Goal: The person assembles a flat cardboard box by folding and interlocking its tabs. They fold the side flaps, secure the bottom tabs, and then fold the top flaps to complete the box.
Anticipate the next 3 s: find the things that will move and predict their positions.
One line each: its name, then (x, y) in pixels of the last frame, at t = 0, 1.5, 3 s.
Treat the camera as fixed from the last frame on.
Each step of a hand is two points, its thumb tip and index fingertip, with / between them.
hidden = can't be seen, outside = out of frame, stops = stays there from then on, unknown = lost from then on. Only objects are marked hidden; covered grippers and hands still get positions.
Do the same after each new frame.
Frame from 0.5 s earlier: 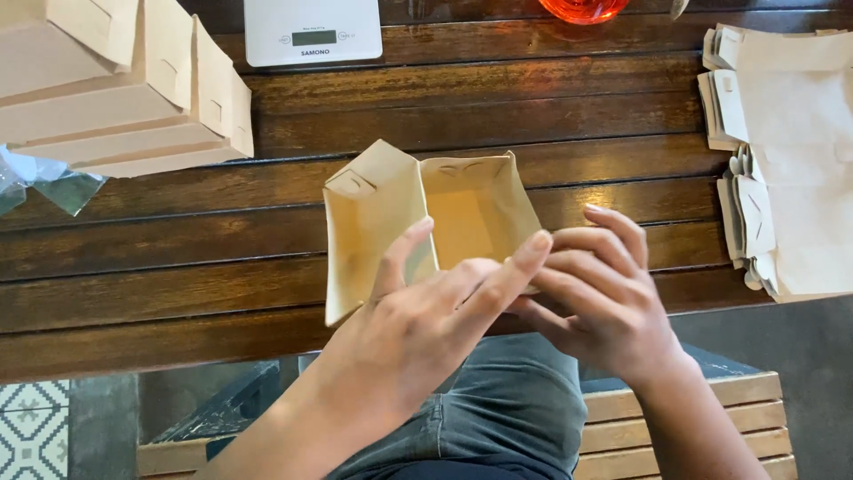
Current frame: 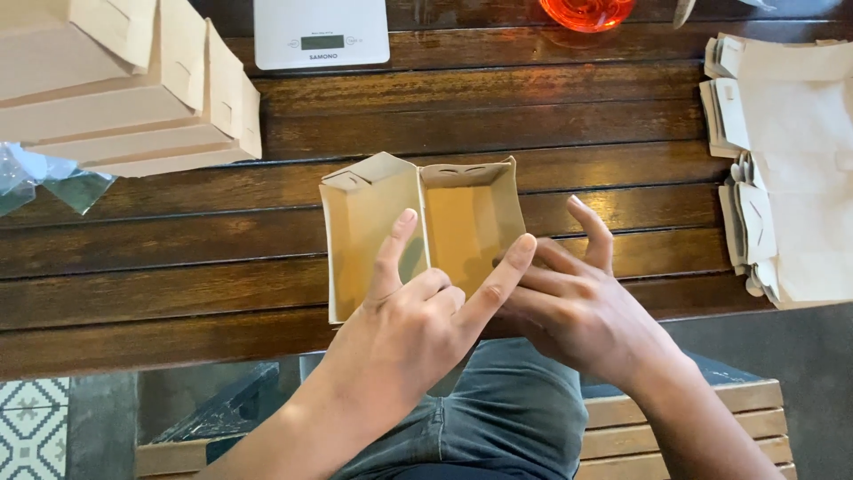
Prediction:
open kraft cardboard clamshell box: (424, 237) (441, 253) (440, 245)
left hand: (431, 298)/(527, 244) (432, 168)/(453, 173) (388, 248)/(370, 208)
right hand: (508, 292)/(509, 312) (493, 187)/(486, 179) (396, 185)/(371, 126)

